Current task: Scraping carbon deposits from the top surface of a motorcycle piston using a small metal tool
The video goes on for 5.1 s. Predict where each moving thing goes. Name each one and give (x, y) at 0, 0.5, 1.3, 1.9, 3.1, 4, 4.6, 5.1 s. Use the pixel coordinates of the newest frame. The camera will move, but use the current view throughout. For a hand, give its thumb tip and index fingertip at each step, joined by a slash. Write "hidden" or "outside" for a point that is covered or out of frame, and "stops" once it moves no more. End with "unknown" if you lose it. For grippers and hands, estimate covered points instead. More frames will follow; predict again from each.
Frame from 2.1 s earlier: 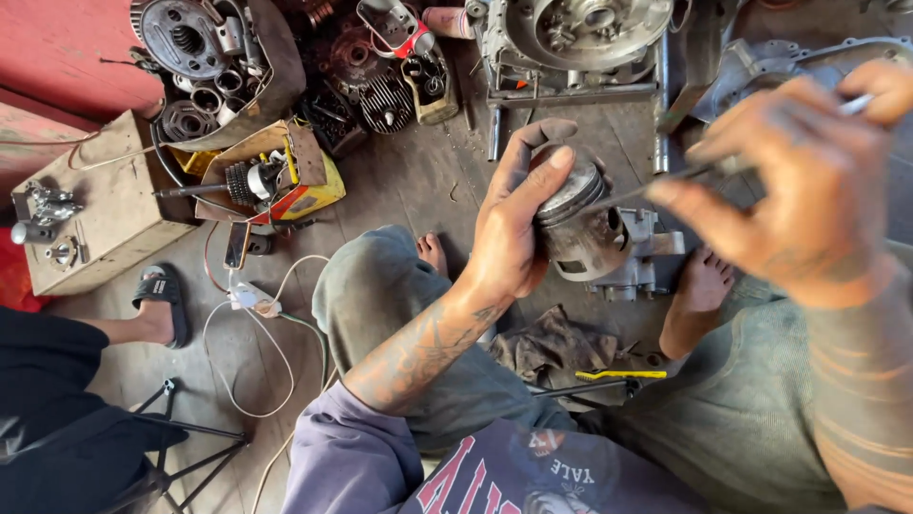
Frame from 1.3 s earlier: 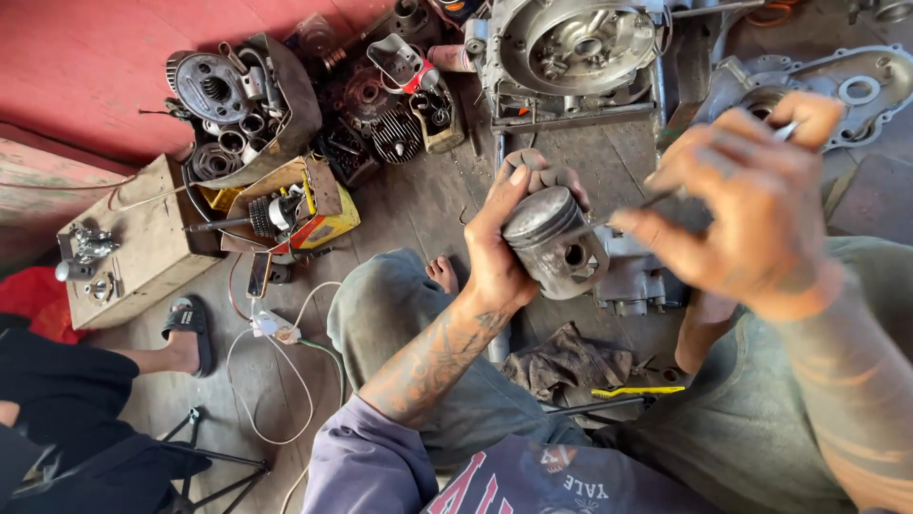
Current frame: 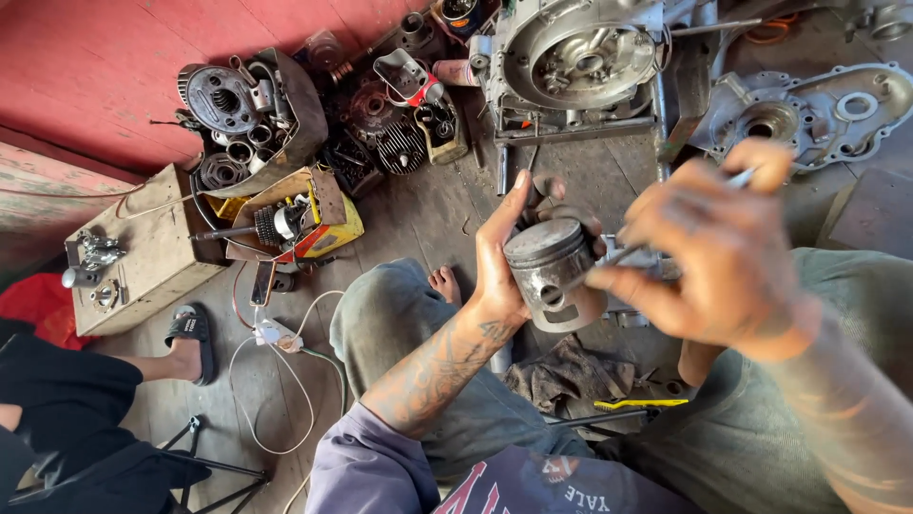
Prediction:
thin metal file: (638, 244) (640, 248) (634, 243) (664, 215) (654, 208) (644, 223) (639, 227) (635, 219)
left hand: (520, 177)/(560, 200) (524, 177)/(556, 207) (512, 176)/(543, 209) (518, 177)/(550, 212) (515, 173)/(550, 205) (514, 174)/(550, 201) stops
right hand: (583, 278)/(633, 249) (580, 284)/(640, 251) (575, 272)/(634, 243) (600, 235)/(660, 214) (615, 225)/(664, 197) (601, 236)/(644, 220) (613, 237)/(659, 224) (607, 232)/(652, 219)

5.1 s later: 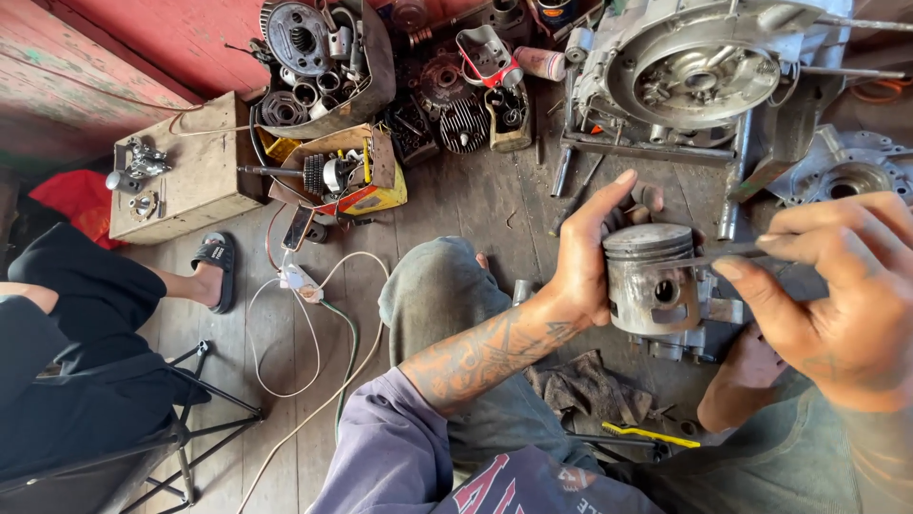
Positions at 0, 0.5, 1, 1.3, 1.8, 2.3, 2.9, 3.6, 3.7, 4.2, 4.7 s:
thin metal file: (756, 250) (763, 254) (742, 270) (770, 247) (747, 261) (763, 264) (775, 263) (752, 278) (774, 262) (775, 245) (765, 243)
left hand: (630, 174)/(658, 207) (642, 176)/(671, 210) (638, 175)/(666, 208) (643, 178)/(661, 211) (640, 176)/(663, 208) (640, 169)/(662, 204) (643, 170)/(667, 223) (644, 168)/(670, 219) (639, 169)/(664, 214) (637, 162)/(666, 208) (648, 167)/(668, 210)
right hand: (720, 256)/(775, 253) (717, 266)/(770, 255) (683, 281)/(745, 278) (724, 250)/(784, 249) (695, 258)/(747, 265) (696, 276)/(753, 280) (705, 287)/(754, 279) (691, 289)/(745, 284) (724, 266)/(772, 273) (737, 245)/(786, 251) (729, 244)/(777, 245)

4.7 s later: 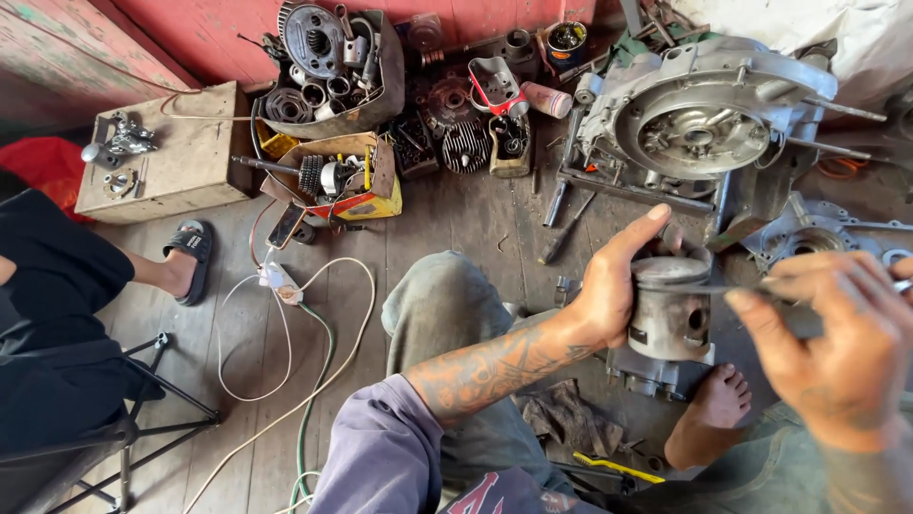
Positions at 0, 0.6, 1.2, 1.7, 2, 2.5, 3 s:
gray metal piston: (671, 308) (669, 307) (677, 304) (664, 303) (645, 309) (659, 300) (659, 314)
thin metal file: (763, 290) (734, 310) (786, 291) (761, 296) (743, 313) (779, 304) (788, 306)
left hand: (663, 208)/(677, 250) (671, 218)/(669, 249) (672, 216)/(670, 245) (647, 209)/(669, 242) (628, 213)/(654, 250) (646, 196)/(660, 239) (655, 208)/(666, 251)
right hand: (731, 287)/(774, 293) (682, 316)/(727, 324) (743, 287)/(785, 291) (720, 296)/(761, 303) (686, 317)/(731, 323) (732, 292)/(773, 300) (738, 298)/(785, 312)

